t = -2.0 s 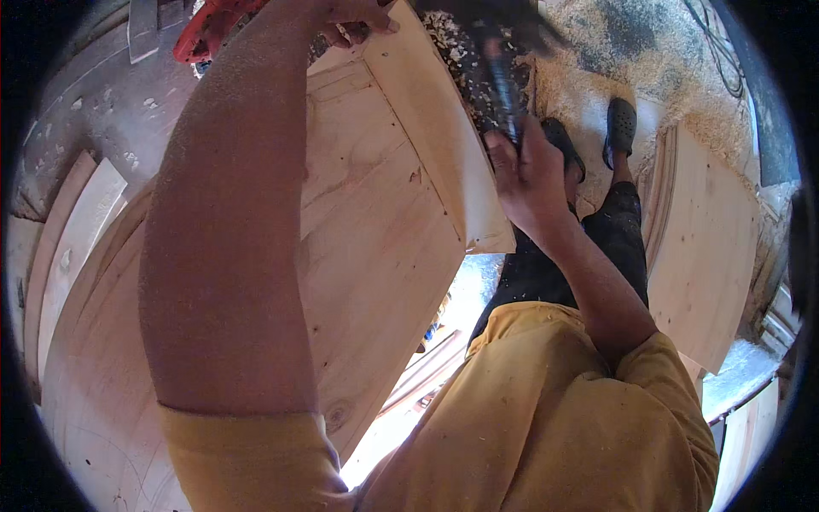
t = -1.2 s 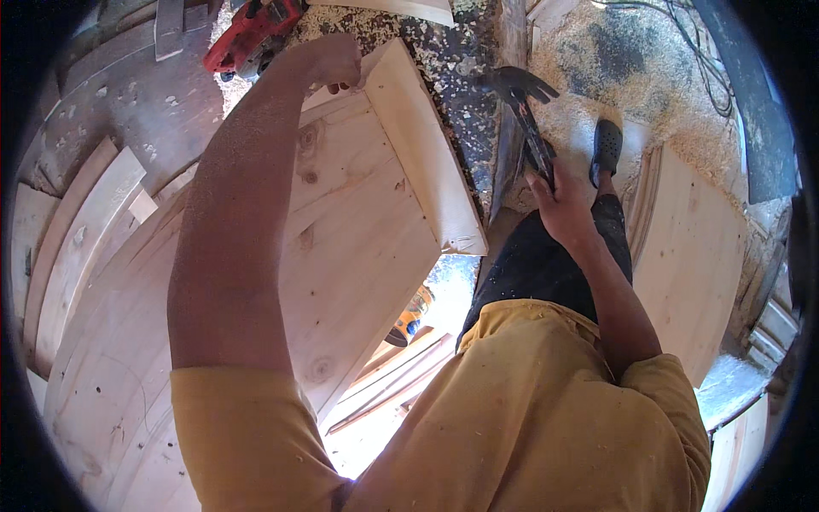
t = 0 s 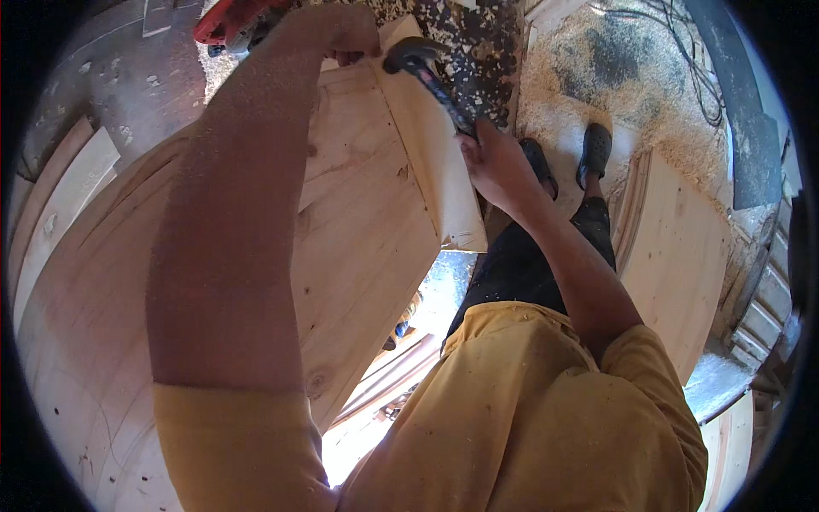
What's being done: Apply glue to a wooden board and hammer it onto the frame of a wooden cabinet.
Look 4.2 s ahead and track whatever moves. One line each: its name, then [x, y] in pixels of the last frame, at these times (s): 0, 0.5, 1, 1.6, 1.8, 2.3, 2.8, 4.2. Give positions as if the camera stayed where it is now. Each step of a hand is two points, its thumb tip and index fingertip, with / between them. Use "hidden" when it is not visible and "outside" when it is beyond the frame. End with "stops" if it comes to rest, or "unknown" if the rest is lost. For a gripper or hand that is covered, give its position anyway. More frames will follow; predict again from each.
black claw hammer: [444, 97] [707, 211] outside outside outside outside outside [738, 95]
left hand: [373, 53]/[353, 53] [492, 199]/[453, 162] [497, 191]/[441, 148] [552, 158]/[502, 150] [524, 209]/[496, 229] [464, 232]/[466, 229] [391, 284]/[390, 284] [389, 270]/[387, 272]
right hand: [465, 137]/[480, 136] [698, 230]/[700, 238] [629, 26]/[641, 44] outside outside outside outside [726, 105]/[737, 120]

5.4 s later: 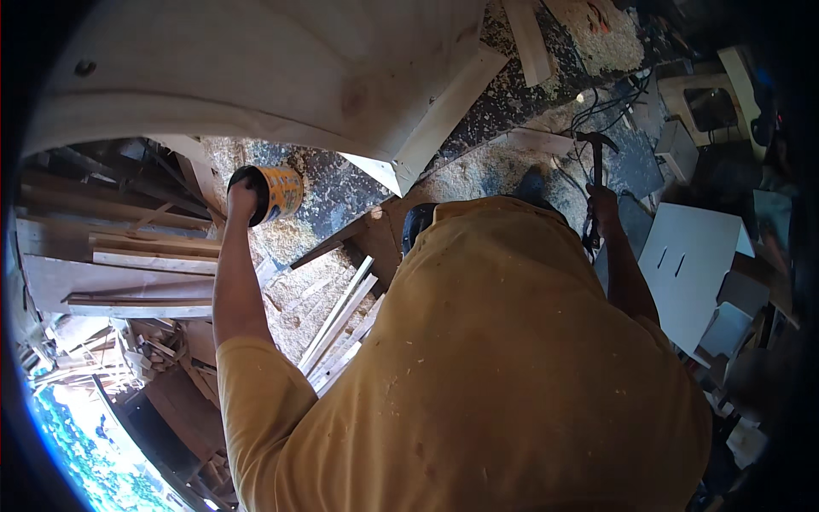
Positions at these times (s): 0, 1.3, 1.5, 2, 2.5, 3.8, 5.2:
black claw hammer: [598, 177] [443, 108] [366, 152] [354, 206] [371, 200] [367, 208] [442, 152]
left hand: [251, 183]/[249, 174] [385, 169]/[386, 165] [384, 171]/[384, 166] [383, 171]/[382, 167] [383, 168]/[381, 165] [404, 168]/[391, 172] [356, 211]/[353, 208]
right hand: [588, 186]/[592, 195] [495, 123]/[494, 114] [417, 144]/[391, 137] [370, 178]/[349, 201] [377, 176]/[360, 192] [374, 185]/[362, 199] [484, 139]/[445, 139]

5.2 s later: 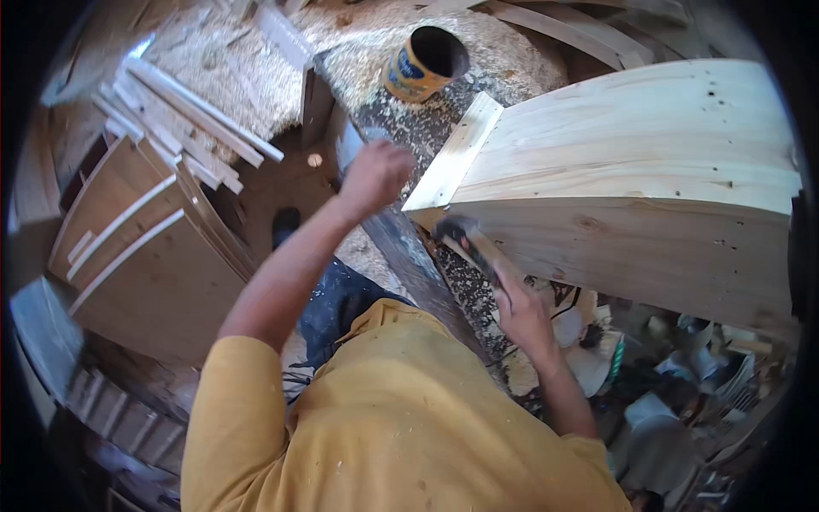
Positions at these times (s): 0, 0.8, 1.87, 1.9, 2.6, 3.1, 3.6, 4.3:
black claw hammer: [482, 260] [416, 364] [405, 365] [405, 366] [392, 362] [403, 359] [421, 363] [459, 387]
left hand: [407, 165]/[409, 163] [412, 90]/[410, 88] [402, 73]/[397, 72] [403, 72]/[399, 71] [420, 80]/[416, 79] [415, 68]/[416, 68] [428, 35]/[431, 32] [406, 259]/[408, 251]
right hand: [499, 295]/[498, 264] [409, 388]/[408, 382] [402, 382]/[401, 380] [401, 381]/[401, 380] [385, 381]/[383, 380] [398, 375]/[398, 376] [421, 381]/[419, 381] [451, 402]/[451, 400]

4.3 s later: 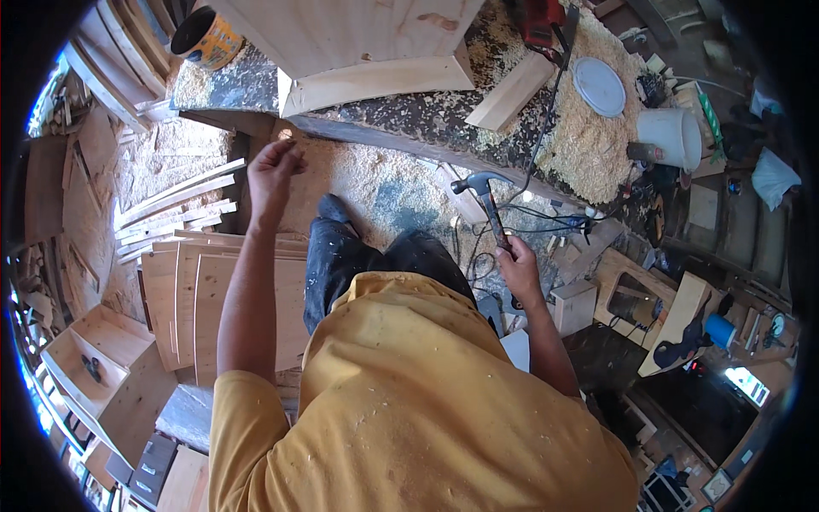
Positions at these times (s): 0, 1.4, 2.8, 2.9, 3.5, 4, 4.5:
black claw hammer: [496, 228] [479, 106] [366, 104] [375, 110] [351, 123] [420, 137] [365, 102]
left hand: [293, 150]/[294, 142] [316, 94]/[313, 87] [316, 86]/[313, 80] [316, 86]/[314, 80] [302, 90]/[289, 78] stops
right hand: [497, 251]/[497, 248] [478, 119]/[477, 111] [396, 120]/[375, 106] [395, 124]/[374, 114] [382, 139]/[368, 125] [402, 134]/[402, 113] [406, 136]/[399, 118]

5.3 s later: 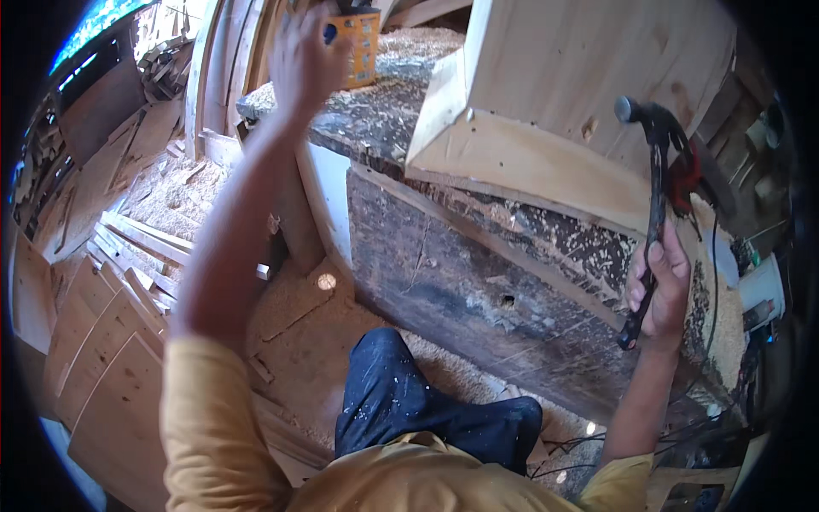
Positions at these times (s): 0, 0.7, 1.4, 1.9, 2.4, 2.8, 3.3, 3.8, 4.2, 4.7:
black claw hammer: [657, 211] [638, 216] [645, 210] [647, 207] [649, 205] [650, 204] [685, 268] [668, 238] [648, 209] [688, 236]
yellow tin can: [349, 49] [260, 271] [323, 386] stops
left hand: [360, 33]/[347, 12] [247, 271]/[247, 265] [333, 386]/[334, 387] [337, 394]/[338, 391] [345, 395]/[343, 391] [342, 398]/[342, 396] [332, 398]/[332, 399] [340, 385]/[340, 386] [335, 389]/[332, 387] [321, 355]/[323, 350]
right hand: [651, 242]/[650, 203] [635, 242]/[637, 206] [643, 244]/[647, 211] [646, 242]/[647, 208] [648, 240]/[647, 213] [648, 240]/[647, 214] [692, 231]/[681, 222] unknown

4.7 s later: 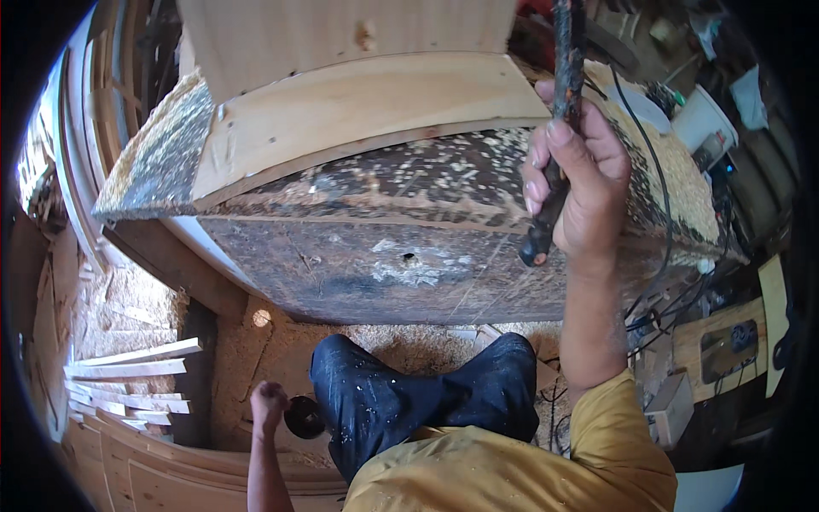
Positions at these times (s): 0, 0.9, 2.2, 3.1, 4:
black claw hammer: [566, 90] [619, 137] [586, 123] [670, 146] [590, 117]
left hand: [284, 393]/[283, 387] [484, 84]/[476, 73] [483, 87]/[472, 75] [459, 102]/[465, 76] [431, 120]/[460, 83]
right hand: [563, 122]/[544, 94] [620, 144]/[600, 123] [619, 187]/[621, 127] [640, 198]/[648, 138] [649, 196]/[657, 139]

